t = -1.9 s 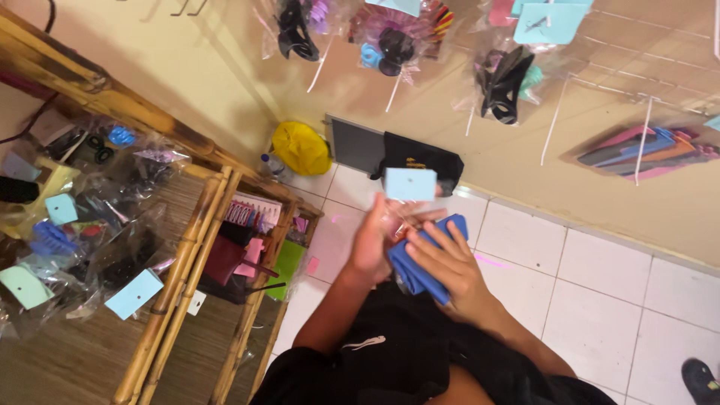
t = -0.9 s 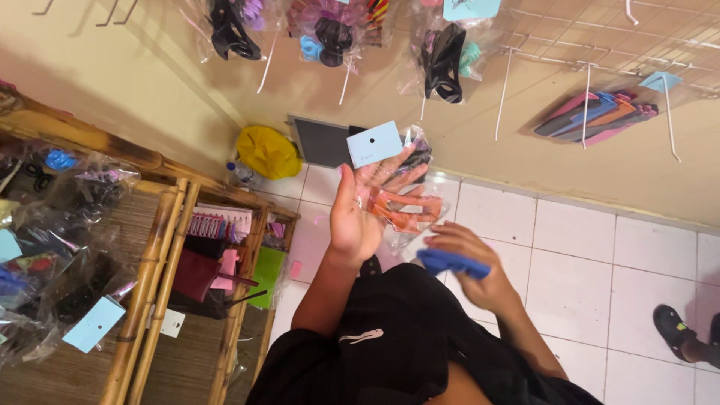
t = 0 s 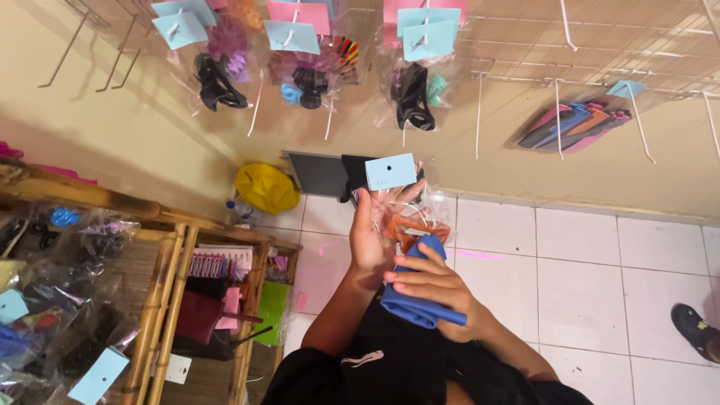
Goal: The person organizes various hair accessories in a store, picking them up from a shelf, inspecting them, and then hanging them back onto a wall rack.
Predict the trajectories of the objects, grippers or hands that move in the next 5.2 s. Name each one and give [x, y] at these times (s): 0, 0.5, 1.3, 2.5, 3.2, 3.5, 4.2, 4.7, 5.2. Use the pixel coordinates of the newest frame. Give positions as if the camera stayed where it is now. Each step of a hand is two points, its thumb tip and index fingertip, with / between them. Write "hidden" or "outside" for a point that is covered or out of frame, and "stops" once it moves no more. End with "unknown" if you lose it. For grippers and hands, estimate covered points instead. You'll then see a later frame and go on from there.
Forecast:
folded blue cloth: [419, 290] [422, 275] [628, 147] [618, 30] [601, 16] [532, 124] [325, 293] [210, 387] [164, 391]
bagged brown claw clip with blue tag: [409, 216] [447, 198] [578, 134] [565, 23] outside outside hidden hidden hidden
left hand: [358, 188]/[400, 164] [399, 169]/[441, 156] [570, 103]/[595, 91] outside outside [507, 120]/[510, 114] [300, 304]/[303, 300] outside outside
right hand: [419, 303]/[396, 286] [410, 283]/[403, 258] [649, 135]/[607, 120] [631, 17]/[609, 5] [608, 11]/outside [531, 117]/[513, 122] [322, 295]/[316, 294] [210, 382]/[197, 377] [169, 380]/[163, 378]

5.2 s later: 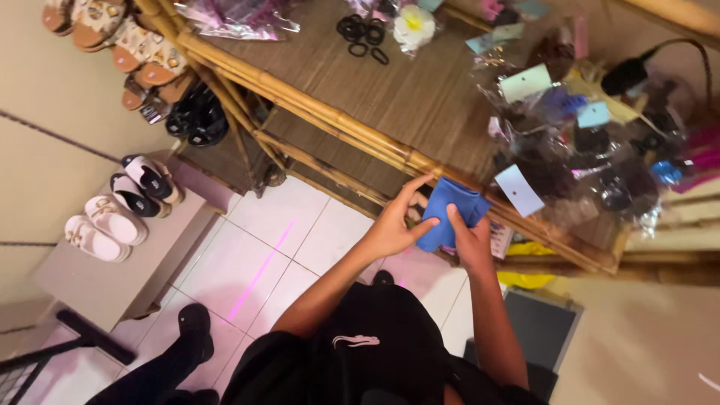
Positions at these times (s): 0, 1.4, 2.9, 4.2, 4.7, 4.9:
folded blue cloth: [452, 213] [395, 0] [489, 293] [344, 126] [338, 103] [336, 96]
bagged purple flower clip with pink tag: hidden outside [421, 130] stops
bagged white flower clip with pink tag: [414, 25] hidden [519, 251] [235, 49] hidden hidden
left hand: [437, 223]/[432, 173] outside [501, 249]/[510, 253] [238, 68]/[253, 31] unknown
right hand: [452, 208]/[452, 197] outside [495, 296]/[518, 292] [336, 121]/[348, 57] unknown

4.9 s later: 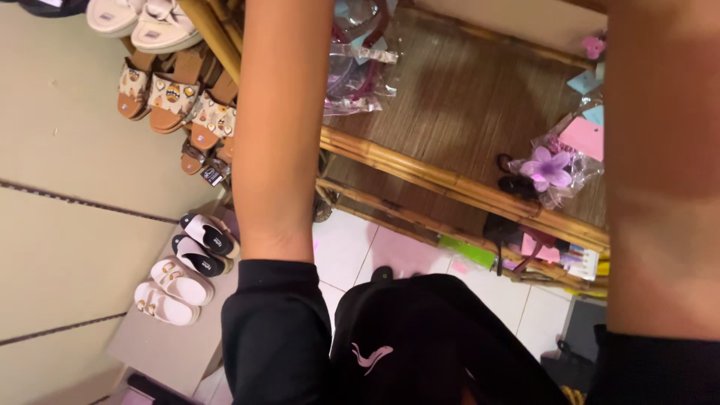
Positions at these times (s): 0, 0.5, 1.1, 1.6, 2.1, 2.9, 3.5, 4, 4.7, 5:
folded blue cloth: [579, 137] [537, 123] [597, 188] outside outside outside outside outside outside outside
bagged purple flower clip with pink tag: [554, 164] [558, 116] [555, 158] [651, 319] outside outside outside outside outside outside

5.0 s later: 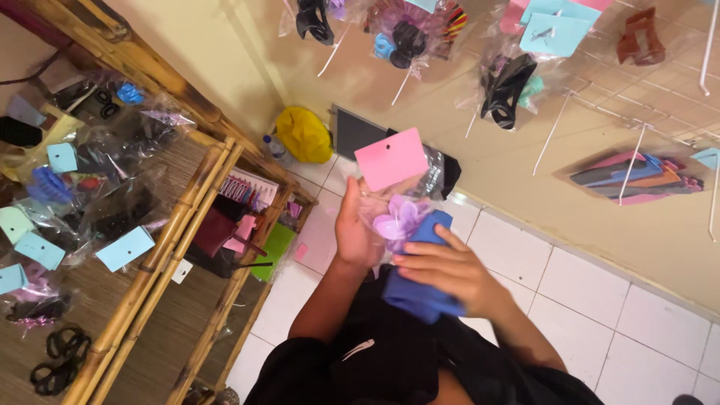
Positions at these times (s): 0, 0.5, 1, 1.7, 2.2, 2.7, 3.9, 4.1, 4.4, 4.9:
folded blue cloth: [423, 273] [421, 248] [418, 243] [495, 280] [476, 275] [620, 298] [518, 279] [534, 262] [483, 280] [469, 285]
bagged purple flower clip with pink tag: [399, 208] [396, 206] [438, 196] [482, 216] [522, 223] [579, 224] [515, 221] [499, 238] [472, 205] [479, 222]
left hand: [351, 179]/[395, 165] [357, 185]/[399, 172] [405, 194]/[437, 192] [441, 180]/[461, 166] [504, 208]/[534, 189] [529, 196]/[573, 186] [472, 185]/[524, 197] [473, 210]/[505, 215] [427, 179]/[474, 177] [446, 177]/[488, 184]
right hand: [420, 287]/[405, 268] [422, 253]/[413, 223] [420, 259]/[413, 221] [517, 283]/[503, 255] [490, 283]/[497, 271] [614, 298]/[632, 275] [488, 280]/[497, 258] [537, 258]/[569, 233] [483, 282]/[477, 257] [457, 289]/[453, 267]

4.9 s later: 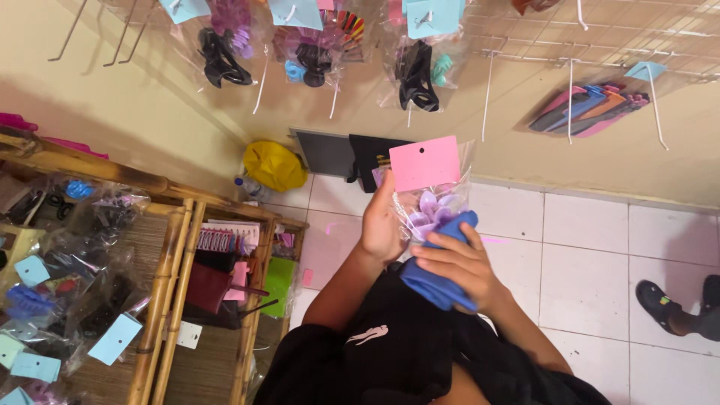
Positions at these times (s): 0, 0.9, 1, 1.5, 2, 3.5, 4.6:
folded blue cloth: [441, 266] [466, 260] [467, 260] [429, 265] [422, 204] [562, 224] [672, 7]
bagged purple flower clip with pink tag: [431, 202] [431, 203] [433, 209] [419, 199] [419, 231] [502, 214] outside
left hand: [386, 171]/[428, 164] [367, 182]/[416, 158] [378, 180]/[420, 159] [377, 188]/[411, 172] [406, 219]/[432, 210] [484, 186]/[514, 182] outside
right hand: [432, 273]/[421, 253] [491, 253]/[457, 231] [497, 253]/[455, 241] [441, 264]/[426, 244] [432, 222]/[426, 181] [586, 214]/[559, 193] [676, 8]/outside

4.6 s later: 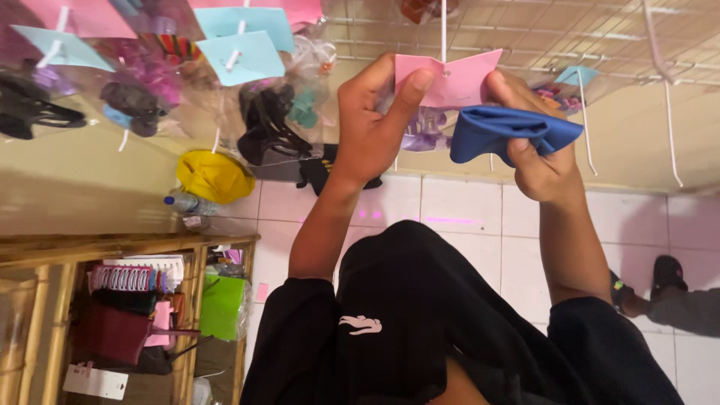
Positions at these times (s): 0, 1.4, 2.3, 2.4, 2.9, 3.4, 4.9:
folded blue cloth: [512, 133] [467, 43] outside outside outside outside outside
bagged purple flower clip with pink tag: [432, 113] [388, 37] hidden hidden hidden hidden hidden
left hand: [423, 78]/[431, 74] [398, 7]/outside outside outside outside outside outside
right hand: [512, 139]/[498, 80] [465, 34]/outside outside/[209, 401] outside outside outside outside

